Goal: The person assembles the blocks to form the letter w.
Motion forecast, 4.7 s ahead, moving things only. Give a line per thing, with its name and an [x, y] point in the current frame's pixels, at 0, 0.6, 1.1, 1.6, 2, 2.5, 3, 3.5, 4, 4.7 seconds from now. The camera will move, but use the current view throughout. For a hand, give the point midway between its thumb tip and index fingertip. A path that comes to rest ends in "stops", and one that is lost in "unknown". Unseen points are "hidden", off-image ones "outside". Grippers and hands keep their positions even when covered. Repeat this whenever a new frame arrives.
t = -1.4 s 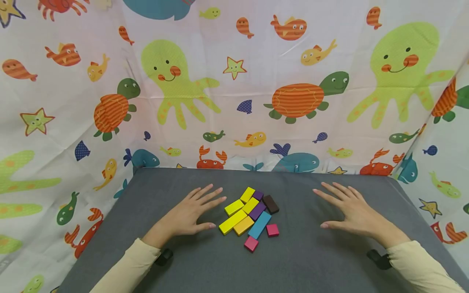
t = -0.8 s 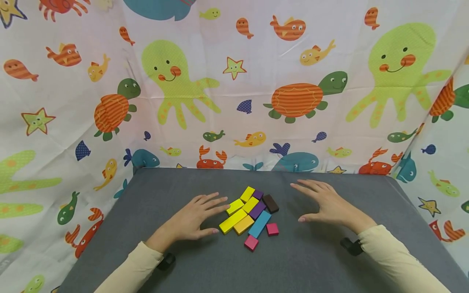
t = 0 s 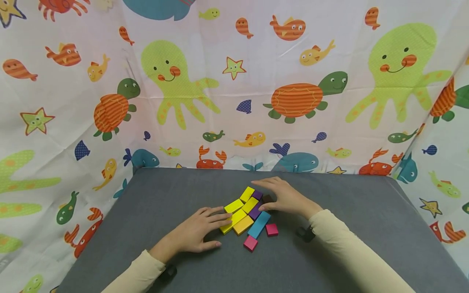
long yellow block: [234, 221] [233, 221] [231, 224] [227, 231] [226, 234] [223, 237] [220, 239] [218, 240] [216, 238] [202, 239]
left hand: [230, 232] [229, 234] [227, 238] [224, 249] [224, 252] [222, 256] [220, 256] [217, 249] [217, 245] [208, 243]
right hand: [257, 196] [242, 199] [238, 201] [235, 203] [235, 205] [234, 207] [234, 206] [233, 206] [231, 205] [224, 205]

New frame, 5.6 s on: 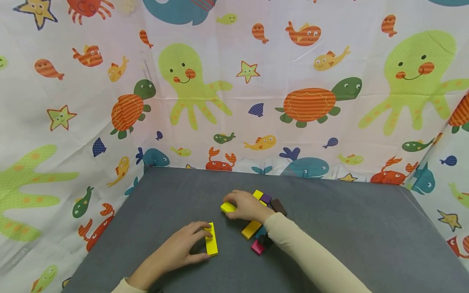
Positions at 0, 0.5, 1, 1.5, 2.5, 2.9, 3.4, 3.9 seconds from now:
short yellow block: [229, 208] [225, 210] [225, 213] [227, 216] [213, 211] [208, 213] stops
right hand: [227, 208] [222, 210] [223, 216] [228, 215] [214, 209] [211, 212] stops

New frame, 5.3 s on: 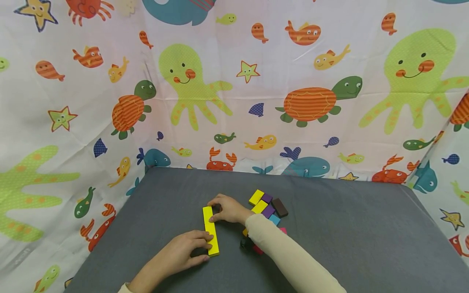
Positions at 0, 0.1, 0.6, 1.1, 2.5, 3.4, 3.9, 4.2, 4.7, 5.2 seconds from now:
pink square block: [283, 230] [283, 230] [283, 230] [283, 230] [281, 234] [269, 239] [239, 247] [227, 252] [220, 261] [218, 262]
right hand: [211, 212] [211, 211] [225, 200] [266, 207] [283, 232] [271, 237] [242, 246] [230, 252] [224, 262] [222, 261]

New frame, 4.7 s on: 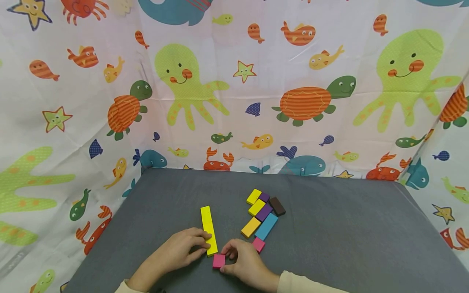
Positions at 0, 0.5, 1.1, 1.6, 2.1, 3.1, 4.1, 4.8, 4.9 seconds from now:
right hand: [223, 261] [221, 261] [221, 261] [221, 261] [223, 252] [254, 223] [252, 228] stops

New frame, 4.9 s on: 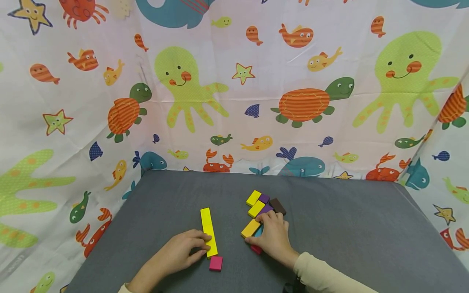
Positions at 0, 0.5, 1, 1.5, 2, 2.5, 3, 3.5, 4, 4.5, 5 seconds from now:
orange block: [251, 229] [247, 230] [239, 236] [230, 242] [228, 245] stops
right hand: [252, 229] [247, 231] [240, 236] [232, 241] [230, 246] [229, 246] [228, 247] [229, 248] [229, 248] [229, 248] [232, 239]

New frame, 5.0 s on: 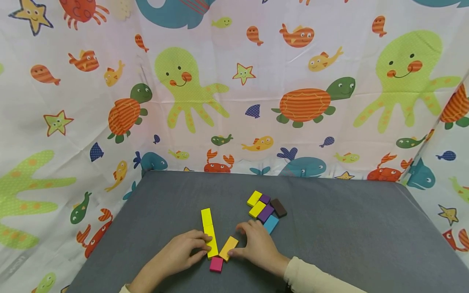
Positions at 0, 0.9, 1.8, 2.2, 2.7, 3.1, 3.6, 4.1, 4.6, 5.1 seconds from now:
short yellow block: [257, 209] [257, 209] [257, 209] [256, 208] [250, 214] [244, 222] [241, 227] stops
right hand: [233, 240] [258, 209] [259, 210] [259, 210] [252, 215] [247, 223] [243, 228] stops

